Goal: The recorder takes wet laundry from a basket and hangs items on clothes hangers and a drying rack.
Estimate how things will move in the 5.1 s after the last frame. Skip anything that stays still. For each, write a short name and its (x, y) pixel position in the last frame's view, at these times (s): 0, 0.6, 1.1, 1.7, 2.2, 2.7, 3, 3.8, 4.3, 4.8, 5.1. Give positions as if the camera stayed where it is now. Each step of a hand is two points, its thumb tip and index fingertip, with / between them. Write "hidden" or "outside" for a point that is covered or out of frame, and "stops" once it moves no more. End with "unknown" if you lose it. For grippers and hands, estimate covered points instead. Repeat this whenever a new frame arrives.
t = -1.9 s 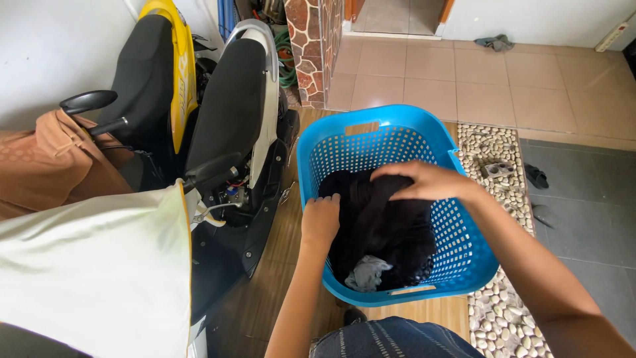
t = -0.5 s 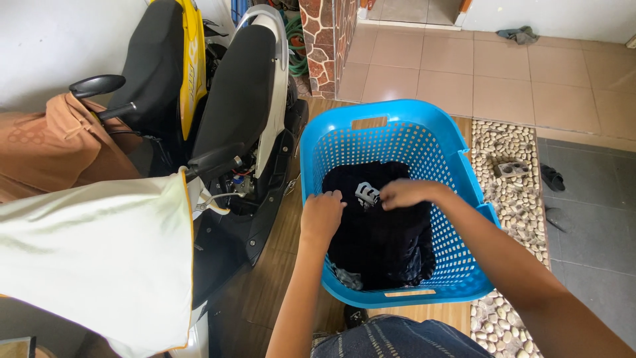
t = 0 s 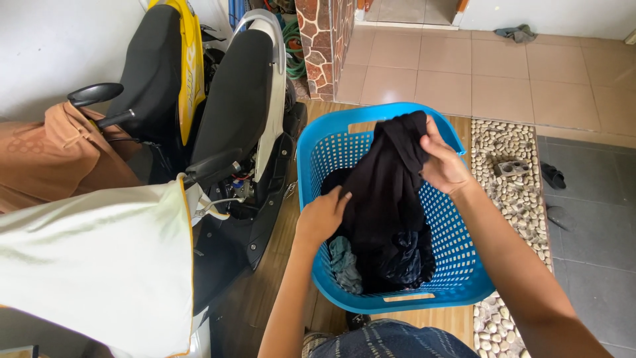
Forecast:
black T-shirt with white tag: (386, 184) (386, 195) (363, 207) (373, 215) (374, 201) (419, 135) (379, 191) (351, 175) (382, 207) (346, 185) (361, 181)
left hand: (347, 198)/(340, 189) (342, 196)/(342, 182) (357, 202)/(340, 210) (343, 198)/(341, 208) (317, 187)/(329, 187) (258, 140)/(257, 116) (293, 160)/(299, 158) (313, 161)/(298, 81) (408, 171)/(398, 111) (295, 130)/(263, 93) (284, 158)/(269, 140)
right hand: (423, 139)/(409, 117) (434, 136)/(437, 131) (380, 190)/(371, 178) (399, 179)/(393, 178) (424, 167)/(432, 140) (611, 80)/outside (494, 165)/(485, 152) (354, 188)/(350, 177) (371, 201)/(367, 197) (366, 195)/(356, 191) (438, 142)/(426, 133)

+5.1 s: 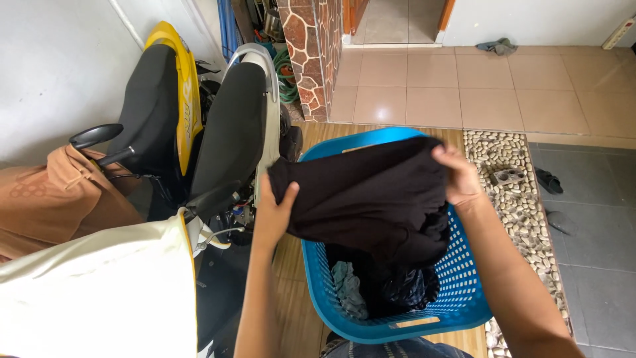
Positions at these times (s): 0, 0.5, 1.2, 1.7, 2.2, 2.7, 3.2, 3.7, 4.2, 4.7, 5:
black T-shirt with white tag: (366, 199) (398, 212) (368, 211) (375, 210) (387, 213) (383, 218) (359, 209) (381, 208) (364, 212) (423, 155) (397, 200)
left hand: (292, 182)/(274, 166) (387, 212)/(368, 196) (307, 185)/(306, 173) (289, 189)/(294, 188) (359, 196)/(343, 189) (357, 199)/(360, 195) (339, 207)/(347, 177) (414, 230)/(401, 195) (334, 182)/(335, 173) (339, 238)/(330, 225) (338, 218)/(341, 217)
right hand: (435, 157)/(422, 150) (401, 188)/(383, 154) (392, 169)/(392, 164) (427, 161)/(417, 152) (410, 173)/(392, 160) (412, 150)/(412, 149) (364, 205)/(360, 197) (383, 212)/(377, 206) (396, 216)/(383, 196) (530, 57)/(516, 54) (459, 89)/(462, 76)

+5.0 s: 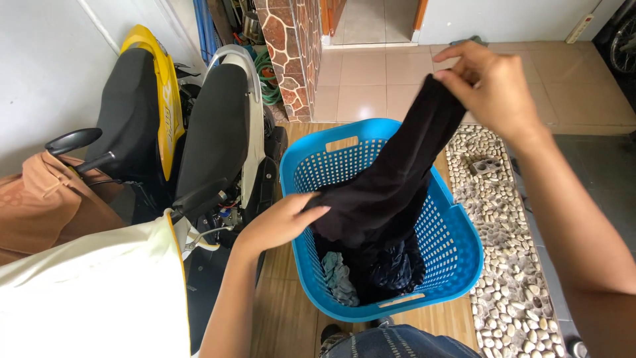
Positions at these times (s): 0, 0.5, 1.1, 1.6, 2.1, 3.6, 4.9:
black T-shirt with white tag: (383, 189) (346, 184) (383, 183) (366, 201) (354, 205) (365, 156) outside
left hand: (326, 210)/(329, 210) (362, 169)/(347, 109) (307, 204)/(310, 203) (363, 170)/(353, 147) (334, 179)/(322, 154) (338, 197)/(330, 176) unknown
right hand: (438, 77)/(440, 64) (387, 171)/(371, 151) (433, 92)/(431, 103) (380, 178)/(366, 173) (368, 202)/(354, 194) (373, 102)/(357, 77) outside

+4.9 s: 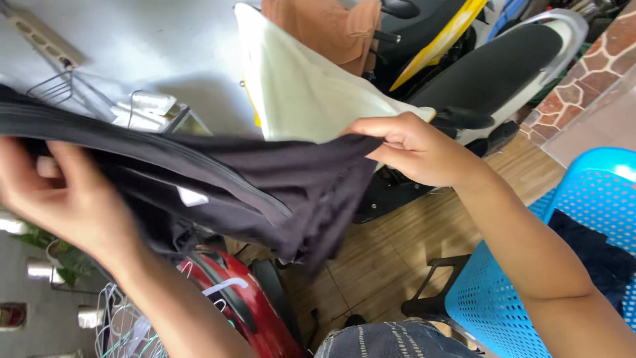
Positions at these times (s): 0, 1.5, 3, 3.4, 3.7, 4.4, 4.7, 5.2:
black T-shirt with white tag: (229, 189) (346, 217) (348, 218) (341, 231) (323, 255) (348, 222) (340, 234) (332, 239)
left hand: (55, 129)/(66, 134) (242, 222)/(257, 207) (248, 225)/(261, 212) (245, 222)/(257, 205) (260, 220)/(266, 220) (268, 217)/(268, 201) (267, 234)/(267, 214) (269, 243)/(262, 219)
right hand: (367, 152)/(344, 139) (419, 165)/(411, 171) (379, 167)/(385, 159) (387, 188)/(393, 188) (403, 210)/(394, 193) (406, 172)/(391, 161) (398, 204)/(384, 196) (390, 199)/(371, 199)

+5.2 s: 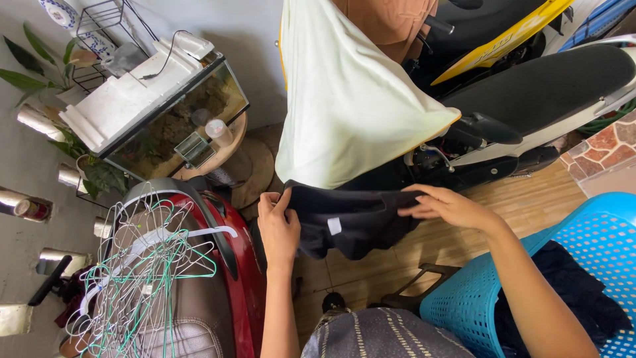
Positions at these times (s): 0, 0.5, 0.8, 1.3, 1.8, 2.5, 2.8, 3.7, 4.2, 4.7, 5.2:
black T-shirt with white tag: (350, 221) (351, 228) (369, 209) (373, 204) (371, 203) (373, 211) (368, 196) (369, 200) (364, 195) (368, 204) (375, 226)
left hand: (289, 210)/(288, 186) (299, 209)/(301, 193) (304, 196)/(306, 175) (303, 188)/(308, 169) (301, 188)/(308, 175) (307, 199)/(313, 183) (300, 183)/(307, 164) (293, 189)/(293, 168) (300, 187)/(291, 167) (307, 192)/(293, 178) (310, 210)/(299, 196)
right hand: (416, 196)/(397, 193) (423, 196)/(415, 188) (435, 175)/(421, 158) (443, 172)/(428, 158) (448, 167)/(435, 158) (442, 172)/(439, 170) (451, 164)/(437, 154) (438, 175)/(422, 161) (427, 175)/(414, 161) (427, 177)/(415, 163) (440, 176)/(423, 163)

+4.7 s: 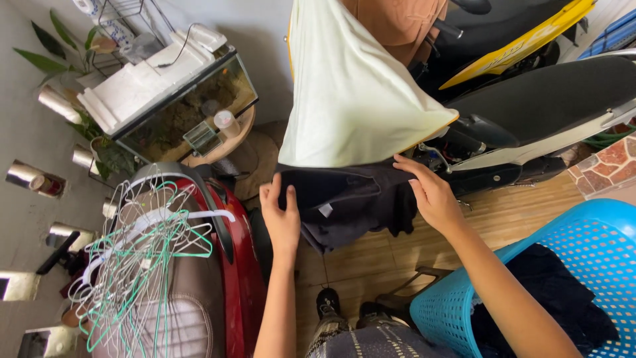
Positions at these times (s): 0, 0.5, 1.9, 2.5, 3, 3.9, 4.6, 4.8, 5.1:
black T-shirt with white tag: (350, 204) (352, 224) (229, 243) (239, 240) (251, 236) (238, 234) (228, 236) (227, 248) (229, 247)
left hand: (293, 188)/(281, 174) (291, 204)/(282, 191) (145, 249)/(144, 236) (159, 250)/(154, 234) (177, 251)/(171, 232) (163, 259)/(153, 240) (151, 252)/(143, 234) stops
right hand: (408, 181)/(396, 166) (418, 181)/(402, 167) (301, 189)/(302, 186) (310, 191)/(311, 192) (313, 185)/(313, 182) (297, 181)/(292, 180) (287, 181)/(288, 183) (280, 188)/(282, 190) (285, 188)/(289, 190)

